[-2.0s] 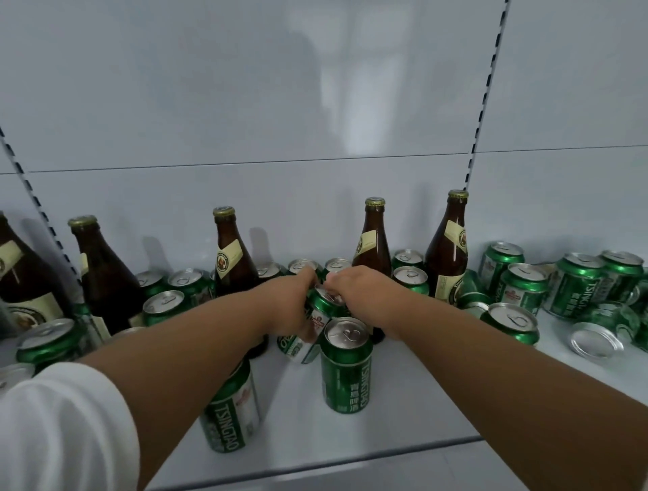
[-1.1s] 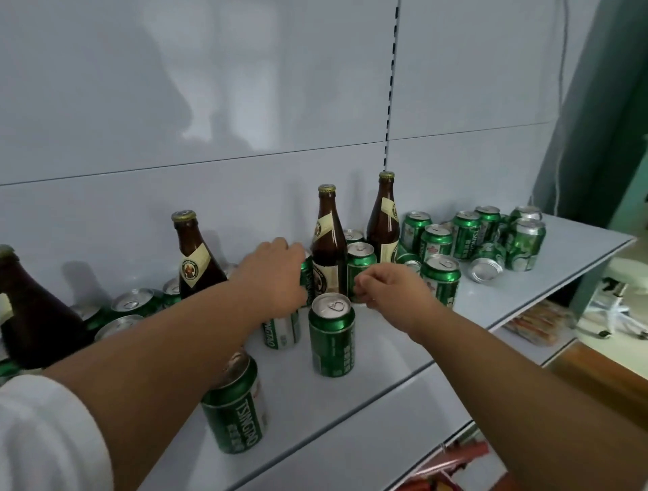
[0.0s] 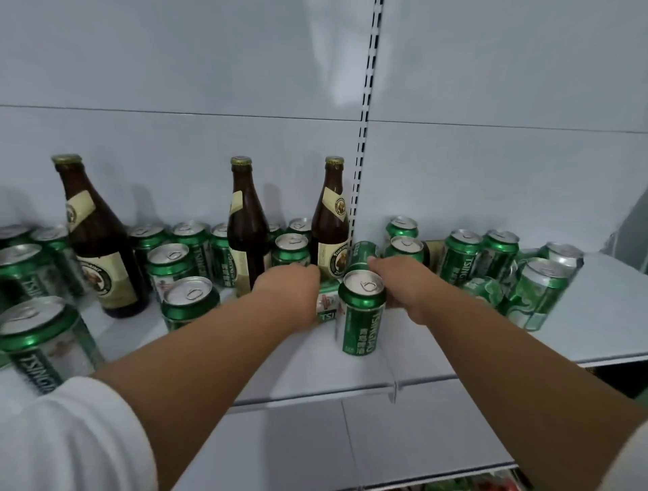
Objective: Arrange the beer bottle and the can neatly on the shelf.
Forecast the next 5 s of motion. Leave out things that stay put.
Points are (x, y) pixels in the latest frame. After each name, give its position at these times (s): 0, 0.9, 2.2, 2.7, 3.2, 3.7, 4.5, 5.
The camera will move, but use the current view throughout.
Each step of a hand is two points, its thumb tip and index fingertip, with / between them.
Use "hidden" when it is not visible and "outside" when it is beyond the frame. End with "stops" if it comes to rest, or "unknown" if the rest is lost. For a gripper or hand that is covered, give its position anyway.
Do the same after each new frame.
green Tsingtao beer can: (325, 302) (312, 259) (303, 297) stops
green Tsingtao beer can: (360, 313) (360, 313) (356, 310) (349, 297) (342, 285) stops
green Tsingtao beer can: (362, 254) hidden (363, 265) (366, 273) (368, 257) (361, 241) (364, 246) (364, 246)
left hand: (319, 315)/(309, 285) (306, 222)/(294, 220) (369, 295)/(355, 273) (384, 280)/(379, 269) (403, 296)/(395, 268) (394, 282)/(361, 247) (409, 280)/(411, 264) (453, 272)/(445, 256)
right hand: (368, 261)/(365, 279) (335, 244)/(332, 248) (365, 266)/(379, 253) (366, 268)/(378, 258) (374, 227)/(364, 226) (355, 230)/(357, 215) (422, 208)/(411, 205) (464, 219)/(452, 218)

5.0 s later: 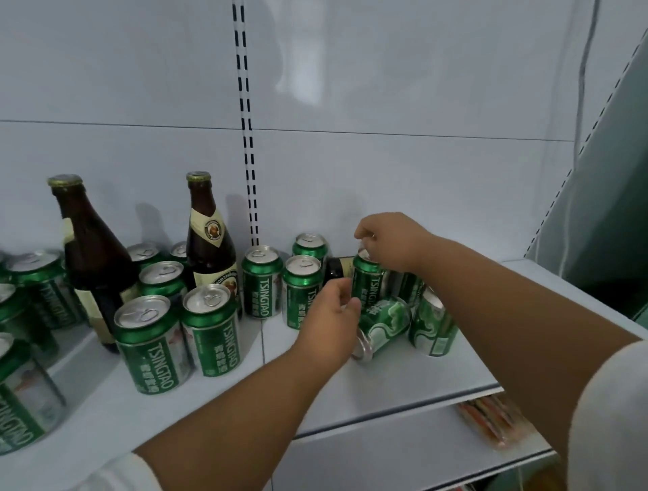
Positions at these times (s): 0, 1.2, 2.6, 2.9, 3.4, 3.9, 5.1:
green Sprite can: (382, 328) (393, 312) (391, 328) stops
brown beer bottle with cream label: (341, 269) (341, 269) (341, 269) (341, 269) (404, 248) (383, 226) (344, 220)
left hand: (352, 297)/(349, 277) (396, 339)/(367, 315) (419, 242)/(416, 231) (391, 234)/(382, 242) (385, 246)/(375, 242) (395, 221)/(391, 200) (424, 211)/(423, 206)
right hand: (367, 237)/(358, 234) (376, 278)/(394, 282) (447, 231)/(444, 234) (446, 243)/(441, 247) (434, 245)/(435, 252) (401, 175)/(409, 188) (430, 206)/(428, 207)

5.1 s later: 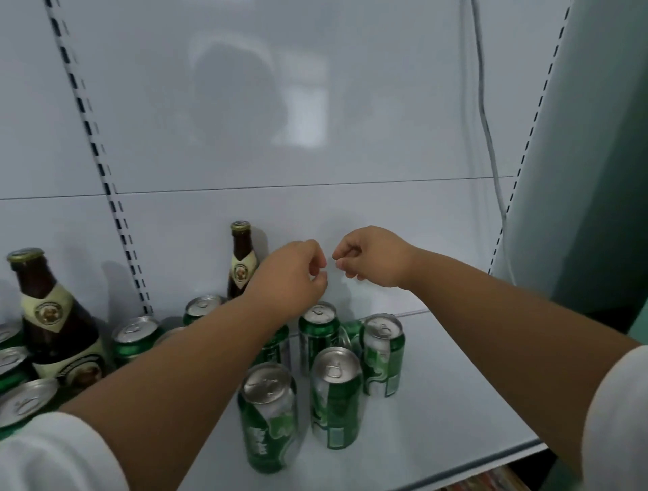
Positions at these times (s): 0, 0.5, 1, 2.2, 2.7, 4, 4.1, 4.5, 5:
brown beer bottle with cream label: (243, 273) (243, 273) (243, 273) (243, 273) (243, 273) (235, 144) (212, 138) hidden hidden
green Sprite can: (353, 336) (387, 324) (413, 293) (439, 399) (468, 440) (426, 432) hidden hidden hidden
left hand: (324, 269)/(323, 264) (357, 318)/(354, 316) (392, 272)/(387, 262) (413, 412)/(403, 419) (382, 394)/(374, 394) (281, 205)/(211, 137) (274, 206)/(188, 138) unknown
right hand: (337, 262)/(337, 262) (390, 343)/(372, 315) (415, 312)/(404, 299) (411, 385)/(415, 335) (386, 365)/(384, 329) (207, 24)/(244, 59) outside unknown

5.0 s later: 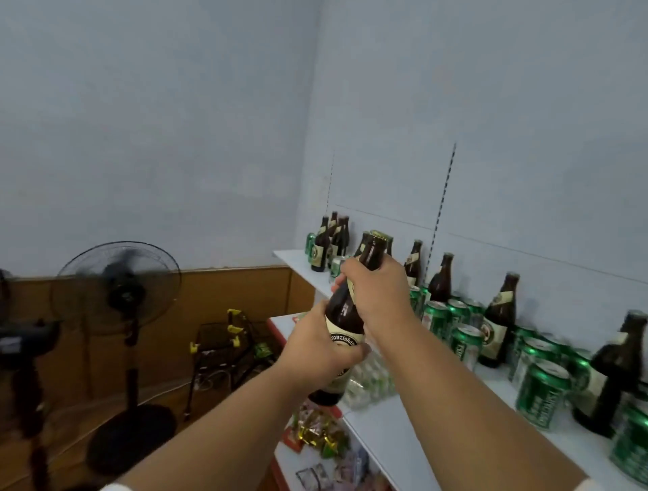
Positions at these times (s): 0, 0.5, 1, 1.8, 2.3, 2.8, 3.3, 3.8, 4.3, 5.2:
brown beer bottle with cream label: (346, 319) (299, 288) (274, 255) (296, 236) (300, 234) stops
green Sprite can: hidden hidden hidden (307, 255) (307, 255) (309, 252) (297, 238) (310, 252) (325, 264) (327, 262)
left hand: (370, 349)/(352, 313) (312, 302)/(302, 287) (284, 263)/(278, 254) (297, 244)/(298, 238) (301, 242)/(305, 237) (297, 245)/(292, 241) (292, 243)/(300, 236) (304, 257)/(312, 250) (324, 273)/(324, 266) (288, 241)/(287, 238)
right hand: (345, 268)/(340, 274) (297, 255)/(296, 258) (274, 232)/(274, 234) (295, 218)/(298, 222) (292, 214)/(304, 219) (307, 246)/(314, 242) (294, 226)/(304, 227) (308, 236)/(319, 240) (323, 252)/(330, 252) (283, 223)/(285, 220)

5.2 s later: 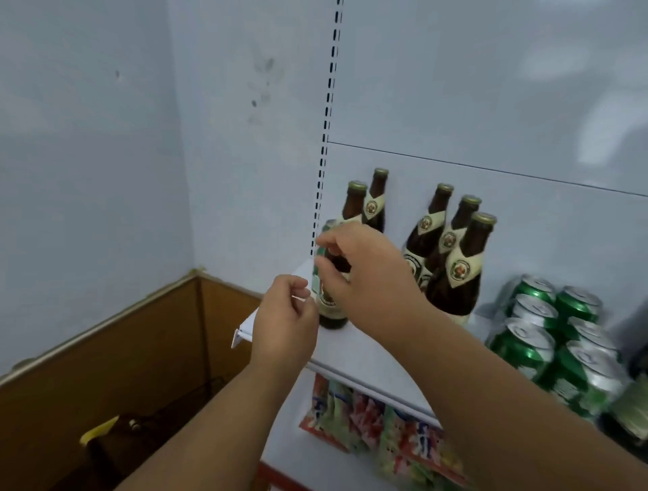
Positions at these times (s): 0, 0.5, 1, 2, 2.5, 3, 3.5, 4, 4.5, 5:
green Sprite can: hidden (307, 253) (285, 238) (560, 429) outside outside outside stops
left hand: (310, 294)/(309, 288) (320, 267)/(319, 251) (288, 246)/(284, 229) (573, 444)/(572, 405) outside outside (556, 447)/(559, 419) (293, 312)/(296, 292) (302, 254)/(299, 254) (328, 236)/(332, 244)
right hand: (319, 257)/(316, 240) (282, 220)/(283, 206) (270, 221)/(275, 203) (617, 405)/(604, 375) outside outside (625, 415)/(642, 383) (305, 272)/(312, 249) (280, 231)/(277, 210) (299, 215)/(306, 193)

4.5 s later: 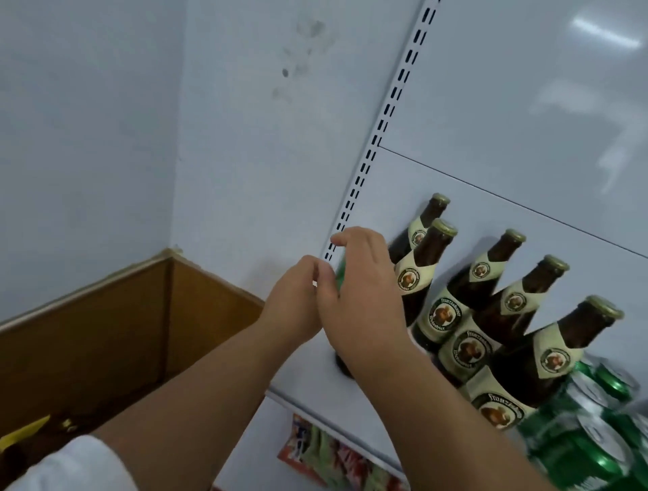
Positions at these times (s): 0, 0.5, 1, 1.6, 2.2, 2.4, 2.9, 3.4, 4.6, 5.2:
green Sprite can: (340, 271) (359, 255) (303, 247) (450, 389) outside outside outside outside hidden hidden
left hand: (336, 286)/(329, 282) (354, 257)/(354, 265) (308, 249)/(310, 235) (487, 425)/(457, 364) outside outside outside (611, 379)/(604, 367) outside outside
right hand: (331, 267)/(333, 238) (342, 238)/(352, 211) (306, 200)/(311, 203) (486, 337)/(473, 332) outside outside outside outside outside outside

